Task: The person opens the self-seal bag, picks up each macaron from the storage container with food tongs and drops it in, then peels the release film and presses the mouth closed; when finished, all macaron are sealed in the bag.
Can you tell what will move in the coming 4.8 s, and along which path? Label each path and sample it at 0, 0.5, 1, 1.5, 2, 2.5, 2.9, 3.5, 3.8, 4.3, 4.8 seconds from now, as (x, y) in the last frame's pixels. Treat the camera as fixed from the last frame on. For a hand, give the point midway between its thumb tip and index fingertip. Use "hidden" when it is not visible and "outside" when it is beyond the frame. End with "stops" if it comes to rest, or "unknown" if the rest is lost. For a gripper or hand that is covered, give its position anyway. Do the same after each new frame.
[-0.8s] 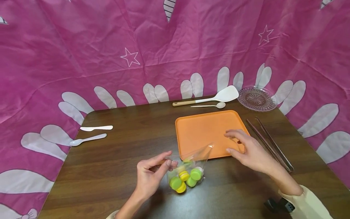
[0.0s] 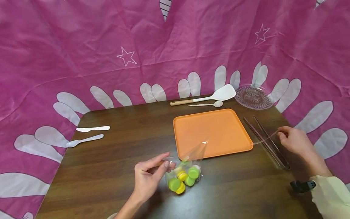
thin clear release film strip: (267, 139) (277, 141) (279, 139) (276, 143) stops
left hand: (168, 160) (168, 160) (168, 160) (169, 159) (164, 157) (159, 157) (159, 160) (159, 162) (159, 162) (157, 161) (160, 160)
right hand: (278, 132) (298, 129) (301, 120) (267, 122) (200, 148) (202, 151) (203, 152) (205, 153) (206, 154) (204, 155) (203, 156)

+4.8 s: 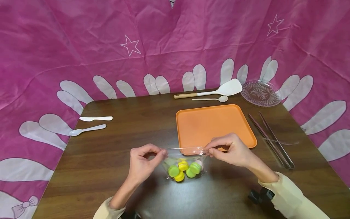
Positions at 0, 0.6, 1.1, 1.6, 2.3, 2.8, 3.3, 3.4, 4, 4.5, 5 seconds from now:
clear self-seal bag of macarons: (184, 164) (184, 165) (184, 165) (185, 165) (185, 165) (185, 165) (185, 168) (185, 169) (184, 170) (185, 167) (176, 158)
left hand: (163, 155) (163, 157) (163, 156) (162, 156) (166, 152) (170, 156) (172, 158) (173, 158) (172, 158) (168, 157) (155, 149)
right hand: (206, 153) (204, 152) (203, 152) (204, 149) (203, 149) (203, 150) (187, 158) (183, 158) (192, 157) (205, 154) (196, 145)

